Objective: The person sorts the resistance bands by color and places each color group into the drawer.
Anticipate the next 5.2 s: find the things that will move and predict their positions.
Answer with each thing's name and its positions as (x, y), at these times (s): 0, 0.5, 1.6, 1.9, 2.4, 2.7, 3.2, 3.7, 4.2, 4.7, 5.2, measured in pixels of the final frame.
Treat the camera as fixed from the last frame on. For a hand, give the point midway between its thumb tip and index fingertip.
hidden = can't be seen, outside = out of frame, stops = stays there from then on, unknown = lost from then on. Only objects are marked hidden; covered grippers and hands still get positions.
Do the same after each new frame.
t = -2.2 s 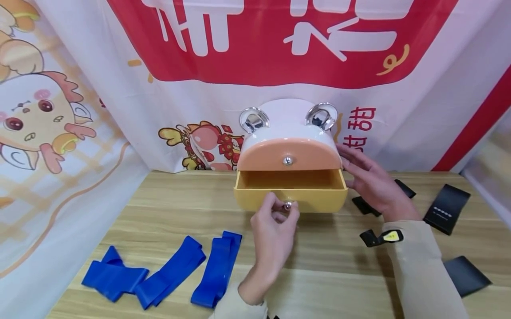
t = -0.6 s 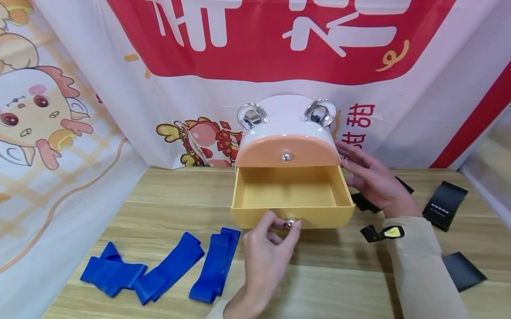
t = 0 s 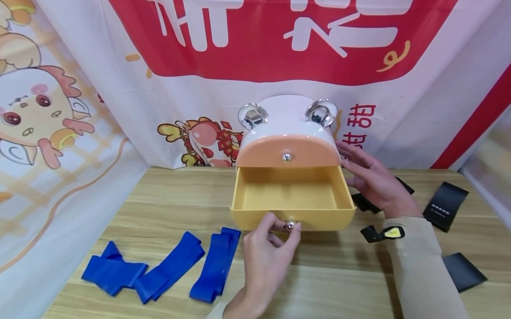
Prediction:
blue resistance band: (216, 264) (216, 264) (217, 263) (217, 262) (225, 250) (224, 249) (221, 235) (213, 219) (212, 213) (216, 173) (293, 158)
left hand: (292, 228) (275, 237) (225, 232) (222, 232) (216, 223) (214, 220) (207, 211) (198, 199) (195, 192) (199, 152) (270, 131)

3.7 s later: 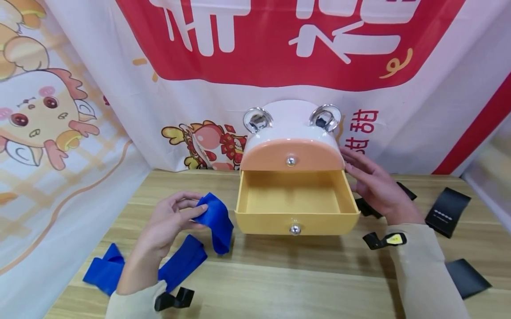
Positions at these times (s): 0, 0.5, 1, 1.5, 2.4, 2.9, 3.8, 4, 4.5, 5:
blue resistance band: (217, 222) (216, 216) (221, 175) (300, 161) (320, 197) (303, 201) (293, 203) stops
blue resistance band: (181, 264) (181, 264) (181, 264) (181, 264) (181, 264) (181, 264) (181, 264) (181, 264) (181, 264) (172, 268)
left hand: (201, 201) (199, 194) (205, 154) (276, 134) (301, 184) (279, 192) (233, 201) (214, 213) (199, 236) (197, 244)

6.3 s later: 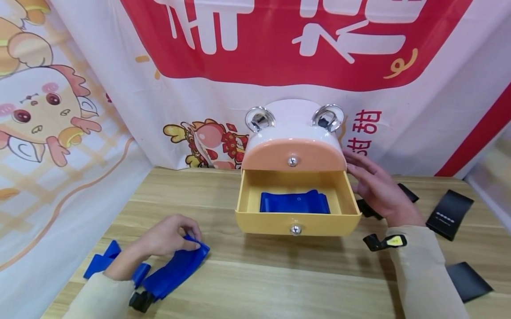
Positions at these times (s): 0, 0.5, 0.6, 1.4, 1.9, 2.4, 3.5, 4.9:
blue resistance band: (176, 270) (184, 259) (185, 254) (203, 197) (243, 155) (314, 167) (338, 189) (303, 202)
left hand: (197, 245) (192, 231) (190, 227) (191, 167) (230, 126) (301, 138) (331, 166) (279, 191)

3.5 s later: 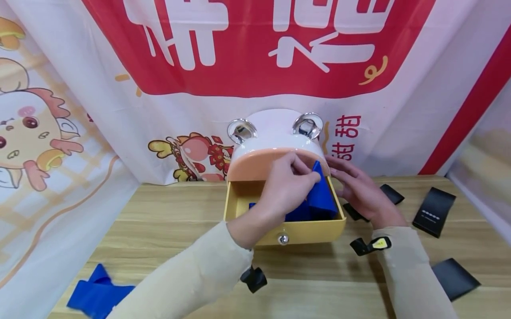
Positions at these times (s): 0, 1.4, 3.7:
blue resistance band: (319, 195) (289, 210) (286, 211)
left hand: (312, 173) (264, 200) (91, 272)

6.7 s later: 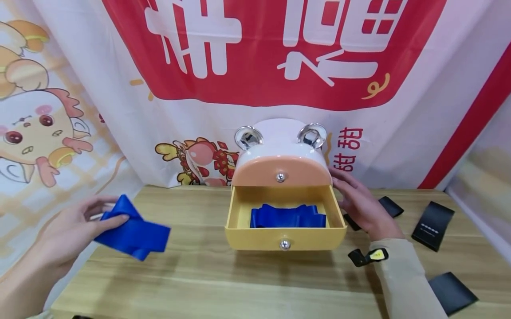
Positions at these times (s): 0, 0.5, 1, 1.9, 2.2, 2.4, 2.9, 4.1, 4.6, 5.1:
blue resistance band: (132, 230) (200, 182) (291, 195) (318, 209) (305, 214) (299, 214) (292, 215) (287, 213) stops
left hand: (123, 205) (190, 154) (280, 166) (304, 190) (294, 200) (285, 205) (271, 203) (276, 226) (284, 246) (285, 249)

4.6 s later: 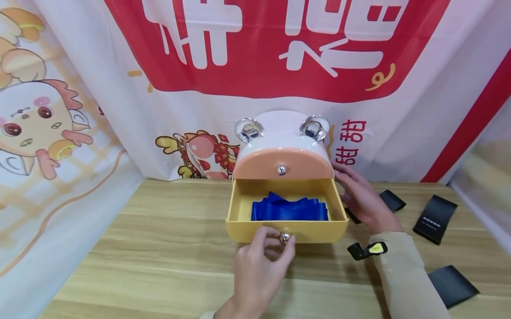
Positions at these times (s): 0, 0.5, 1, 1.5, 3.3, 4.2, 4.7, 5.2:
yellow drawer: (287, 214) (287, 214) (284, 211) (285, 199) (283, 190) stops
left hand: (285, 240) (286, 243) (282, 233) (282, 211) unknown
right hand: (326, 164) (326, 165) (324, 166) (326, 167) (330, 174) (287, 214) (279, 216) (279, 214)

